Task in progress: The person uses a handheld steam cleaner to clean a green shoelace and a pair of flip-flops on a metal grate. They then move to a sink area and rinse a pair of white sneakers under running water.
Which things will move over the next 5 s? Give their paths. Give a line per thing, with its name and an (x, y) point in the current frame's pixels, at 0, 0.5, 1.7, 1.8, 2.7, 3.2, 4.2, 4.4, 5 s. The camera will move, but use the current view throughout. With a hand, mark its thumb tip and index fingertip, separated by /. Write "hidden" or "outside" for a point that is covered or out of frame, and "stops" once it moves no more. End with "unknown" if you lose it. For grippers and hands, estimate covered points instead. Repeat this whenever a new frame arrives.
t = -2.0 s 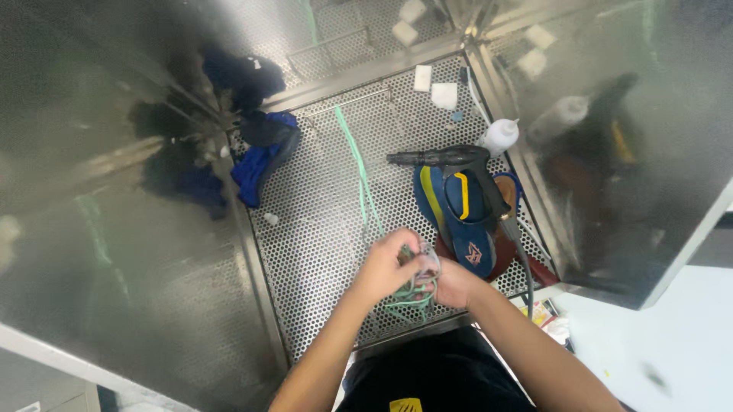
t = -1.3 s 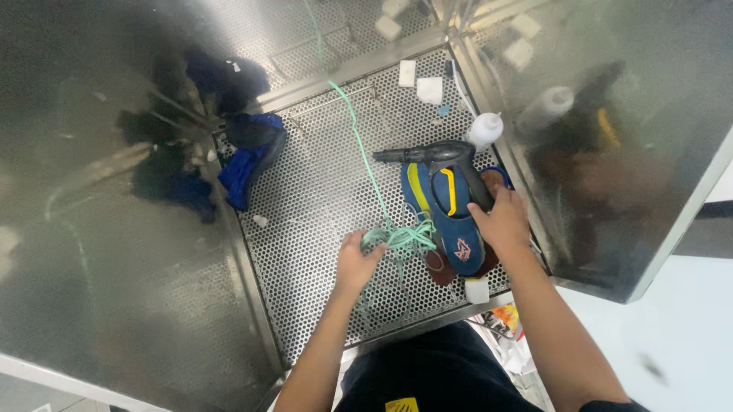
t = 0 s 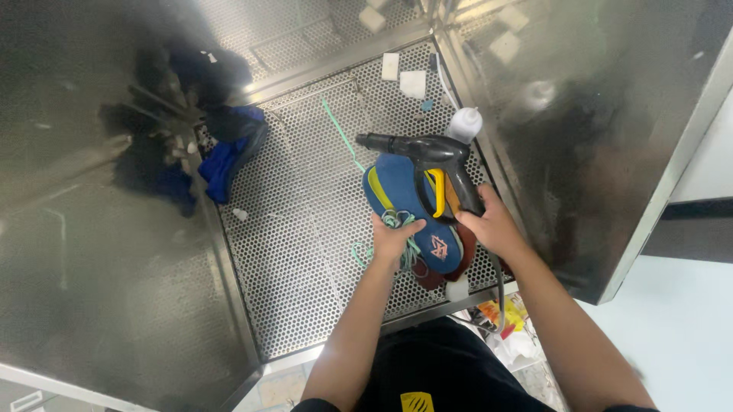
bunch of green shoelaces: (400, 229) (337, 239) (193, 382) outside outside outside outside outside hidden
black steam cleaner gun with yellow trigger: (435, 157) (388, 144) (403, 156) (403, 156) hidden hidden hidden hidden hidden
stack of colorful insoles: (415, 215) (354, 217) (288, 308) (309, 318) outside outside outside (10, 240) (18, 230)
left hand: (424, 222)/(396, 200) (362, 229)/(337, 210) (310, 332)/(297, 293) (314, 362)/(303, 311) outside outside/(96, 381) (31, 265)/(39, 258) (65, 261)/(50, 257) (103, 256)/(95, 243)
right hand: (457, 213)/(465, 196) (427, 206)/(432, 190) (364, 236)/(365, 198) (324, 272)/(319, 236) outside (54, 411)/(52, 393) (78, 244)/(88, 235) (86, 234)/(85, 211) (112, 241)/(79, 223)

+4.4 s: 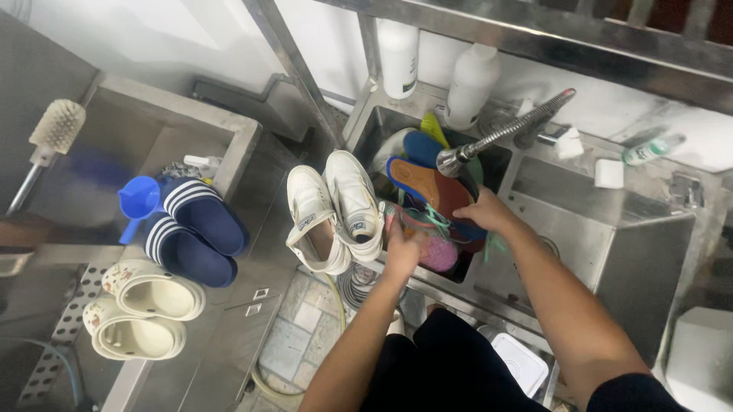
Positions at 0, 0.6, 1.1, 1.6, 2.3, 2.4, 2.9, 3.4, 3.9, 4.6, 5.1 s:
bunch of green shoelaces: (426, 220) hidden hidden hidden (463, 191) (453, 203) (453, 203) (453, 203) (453, 203) (453, 203) hidden
stack of colorful insoles: (435, 189) (429, 173) (423, 177) (418, 176) (423, 187) stops
pair of white sneakers: (334, 212) (334, 212) (334, 212) (334, 212) (339, 208) (336, 209) (339, 217) (340, 215) (390, 209) (409, 214) (403, 235)
flexible chrome faucet sprayer: (499, 135) (499, 135) (499, 135) (499, 135) (499, 135) (499, 135) (499, 135) (499, 135) (499, 135) (499, 135) (465, 283)
left hand: (421, 230)/(398, 206) (465, 255)/(440, 219) (477, 242)/(437, 215) (469, 237)/(437, 210) (371, 246)/(335, 237) (366, 252)/(335, 236) (360, 226)/(336, 228) (370, 239)/(333, 231) (387, 237)/(375, 230) (398, 224)/(397, 209) (403, 249)/(395, 229)
right hand: (453, 211)/(462, 181) (443, 223)/(432, 182) (446, 222)/(432, 182) (449, 212)/(435, 186) (483, 206)/(480, 192) (502, 199)/(503, 191) (482, 206)/(494, 168) (469, 211)/(487, 171) (520, 192)/(517, 161) (496, 250)/(520, 220) (455, 241)/(469, 220)

